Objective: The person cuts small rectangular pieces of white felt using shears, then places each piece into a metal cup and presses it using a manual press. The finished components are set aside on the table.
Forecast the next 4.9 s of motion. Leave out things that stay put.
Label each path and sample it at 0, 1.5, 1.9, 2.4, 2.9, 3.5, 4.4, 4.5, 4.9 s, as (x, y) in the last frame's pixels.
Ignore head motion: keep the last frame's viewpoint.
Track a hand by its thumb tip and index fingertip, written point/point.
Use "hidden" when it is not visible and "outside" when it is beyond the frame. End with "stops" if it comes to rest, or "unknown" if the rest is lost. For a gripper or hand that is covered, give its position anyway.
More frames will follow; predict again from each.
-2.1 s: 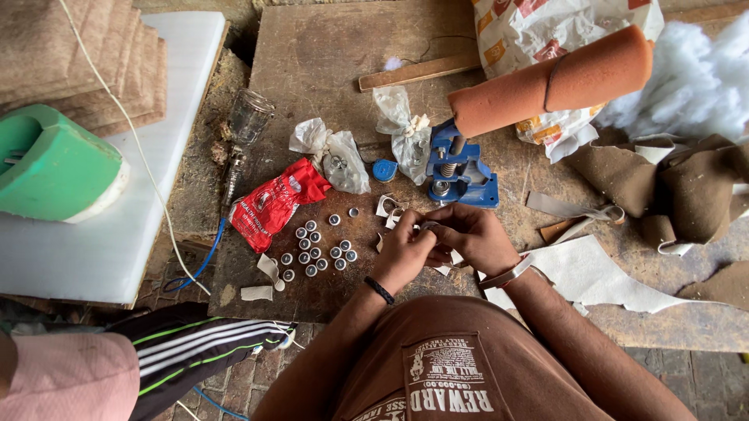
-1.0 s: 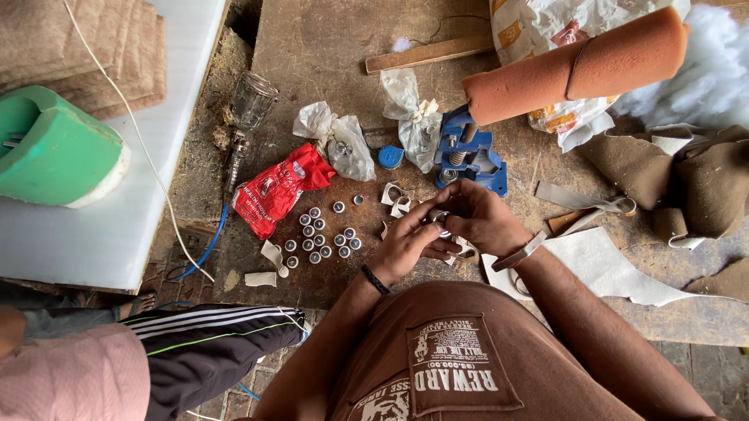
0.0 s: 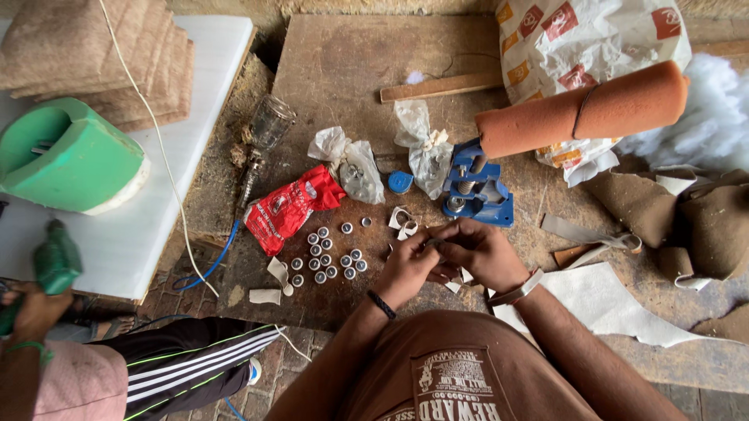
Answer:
small round metal die cup: (432, 244) (422, 226) (451, 243) (457, 271) (455, 277) (452, 267) (450, 227) (461, 232) (456, 232)
left hand: (436, 249)/(446, 233) (420, 220)/(432, 198) (438, 244)/(455, 213) (458, 272)/(472, 245) (456, 282)/(465, 264) (449, 276)/(456, 251) (441, 228)/(453, 223) (448, 241)/(458, 226) (449, 249)/(447, 226)
right hand: (443, 249)/(441, 242) (437, 251)/(429, 214) (472, 248)/(458, 229) (464, 275)/(460, 260) (461, 283)/(458, 266) (462, 266)/(459, 258) (499, 244)/(495, 226) (471, 253)/(467, 232) (458, 263)/(459, 239)

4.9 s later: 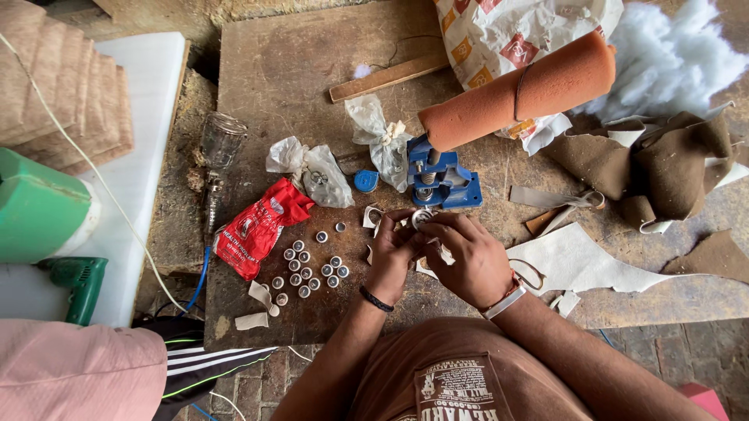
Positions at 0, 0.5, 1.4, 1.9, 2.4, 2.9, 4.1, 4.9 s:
small round metal die cup: (421, 219) (422, 236) (434, 273) (415, 255) (421, 253) (423, 247) (400, 218) hidden
left hand: (419, 235)/(414, 213) (417, 241)/(415, 222) (425, 286)/(426, 232) (417, 257)/(430, 232) (419, 256)/(431, 225) (422, 254)/(425, 213) (411, 221)/(403, 209) (434, 200)/(423, 186)
right hand: (427, 250)/(424, 226) (433, 260)/(429, 242) (437, 272)/(426, 251) (430, 261)/(420, 248) (433, 249)/(423, 240) (425, 243)/(420, 229) (443, 224)/(437, 212) (478, 110)/(517, 109)

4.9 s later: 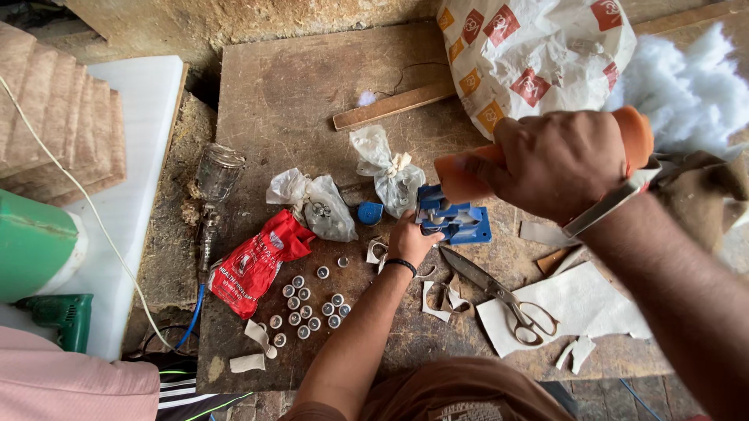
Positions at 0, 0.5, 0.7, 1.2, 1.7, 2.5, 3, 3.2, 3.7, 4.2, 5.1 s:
small round metal die cup: hidden hidden hidden (430, 225) (416, 271) (437, 323) (421, 320) (413, 317) (410, 332) stops
press lever with orange foam grip: (543, 158) (515, 179) (529, 167) (551, 163) (536, 132) stops
small felt-covered button: hidden hidden hidden hidden hidden hidden (442, 316) (450, 319) (441, 316) (410, 323) hidden
left hand: (441, 236)/(430, 222) (439, 231)/(428, 212) (438, 233)/(424, 212) (441, 230)/(426, 211) (409, 274)/(419, 264) (423, 318)/(427, 312) (411, 321)/(416, 307) (409, 307)/(412, 309) (430, 336)/(426, 310) (414, 328)/(412, 318) (348, 286)/(342, 278)
right hand: (496, 161)/(537, 160) (513, 140)/(511, 148) (517, 145)/(530, 161) (529, 146)/(543, 157) (473, 304)/(471, 286) (441, 342)/(437, 312) (451, 323)/(447, 313) (459, 319)/(459, 318) (446, 320)/(442, 321) (424, 325)/(421, 326) (519, 330)/(518, 311)

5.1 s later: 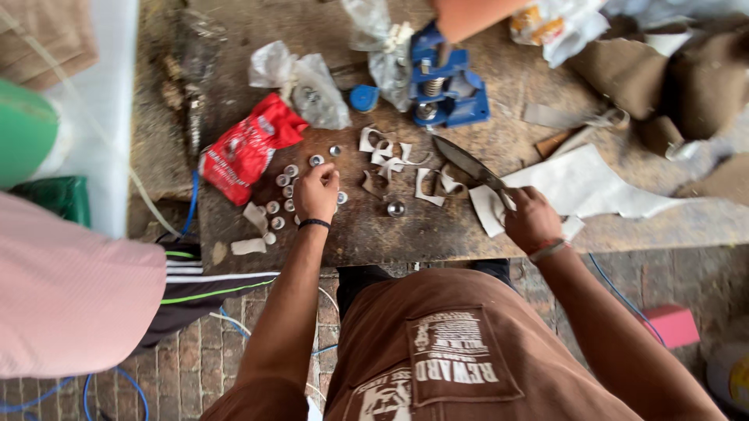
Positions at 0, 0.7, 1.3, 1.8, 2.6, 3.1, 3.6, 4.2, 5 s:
large metal shears: (494, 184) (516, 224) (523, 267) (515, 248) (508, 220) (499, 202) (457, 194) (412, 180) (527, 189)
long white felt sheet with brown end: (585, 184) (584, 194) (572, 187) (562, 184) (560, 182) (550, 163) stops
small rectangular white felt piece: hidden hidden hidden hidden (475, 199) (450, 192) (365, 124) (341, 114) (491, 121)
left hand: (338, 172)/(332, 165) (484, 221)/(470, 214) (475, 200)/(453, 180) (466, 201)/(462, 187) (471, 203)/(470, 184) (446, 196)/(455, 168) (349, 125)/(350, 113) (337, 116)/(330, 116) (488, 124)/(474, 121)
right hand: (507, 210)/(508, 192) (505, 249)/(509, 261) (519, 303)/(511, 305) (505, 282)/(518, 302) (497, 250)/(506, 267) (493, 234)/(503, 250) (474, 236)/(476, 230) (422, 227)/(424, 216) (505, 242)/(506, 240)

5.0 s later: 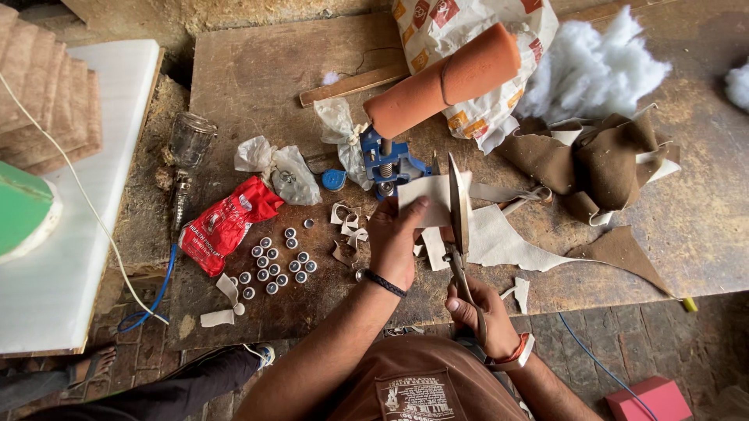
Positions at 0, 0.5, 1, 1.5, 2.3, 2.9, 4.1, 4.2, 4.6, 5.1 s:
large metal shears: (456, 254) (464, 254) (448, 254) (439, 248) (438, 252) (439, 249) (434, 247) (432, 247) (435, 249) (430, 241)
small rectangular white felt piece: (427, 201) (435, 209) (397, 195) (392, 198) (391, 194) (388, 192) (382, 192) (382, 194) (376, 186) (381, 194)
left hand: (424, 203)/(415, 201) (437, 208)/(428, 207) (395, 194)/(394, 185) (396, 197)/(393, 191) (394, 192)/(393, 186) (392, 187)/(392, 184) (394, 198)/(373, 172) (392, 200)/(375, 174) (380, 187)/(369, 173) (387, 194)/(388, 191)
right hand: (450, 303)/(454, 303) (456, 300)/(456, 301) (442, 308)/(445, 299) (438, 297)/(444, 301) (434, 309)/(444, 301) (439, 298)/(447, 302) (435, 300)/(444, 299) (434, 299)/(445, 299) (436, 296)/(448, 301) (431, 293)/(443, 293)

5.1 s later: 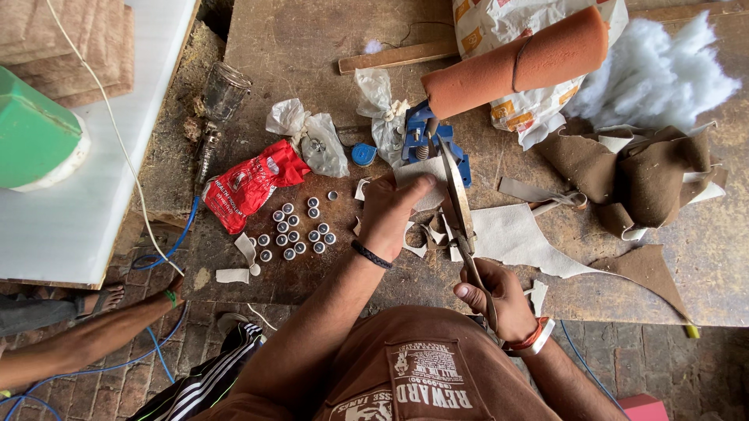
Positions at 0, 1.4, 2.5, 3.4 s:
large metal shears: (462, 237) (465, 243) (464, 247) (468, 259)
small rectangular white felt piece: (421, 181) (422, 180) (427, 189) (415, 204)
left hand: (429, 183)/(428, 179) (430, 187)/(429, 183) (428, 187)/(429, 182) (421, 205)/(422, 200)
right hand: (456, 290)/(467, 291) (462, 292)/(470, 297) (461, 302)/(469, 302) (466, 308)/(478, 315)

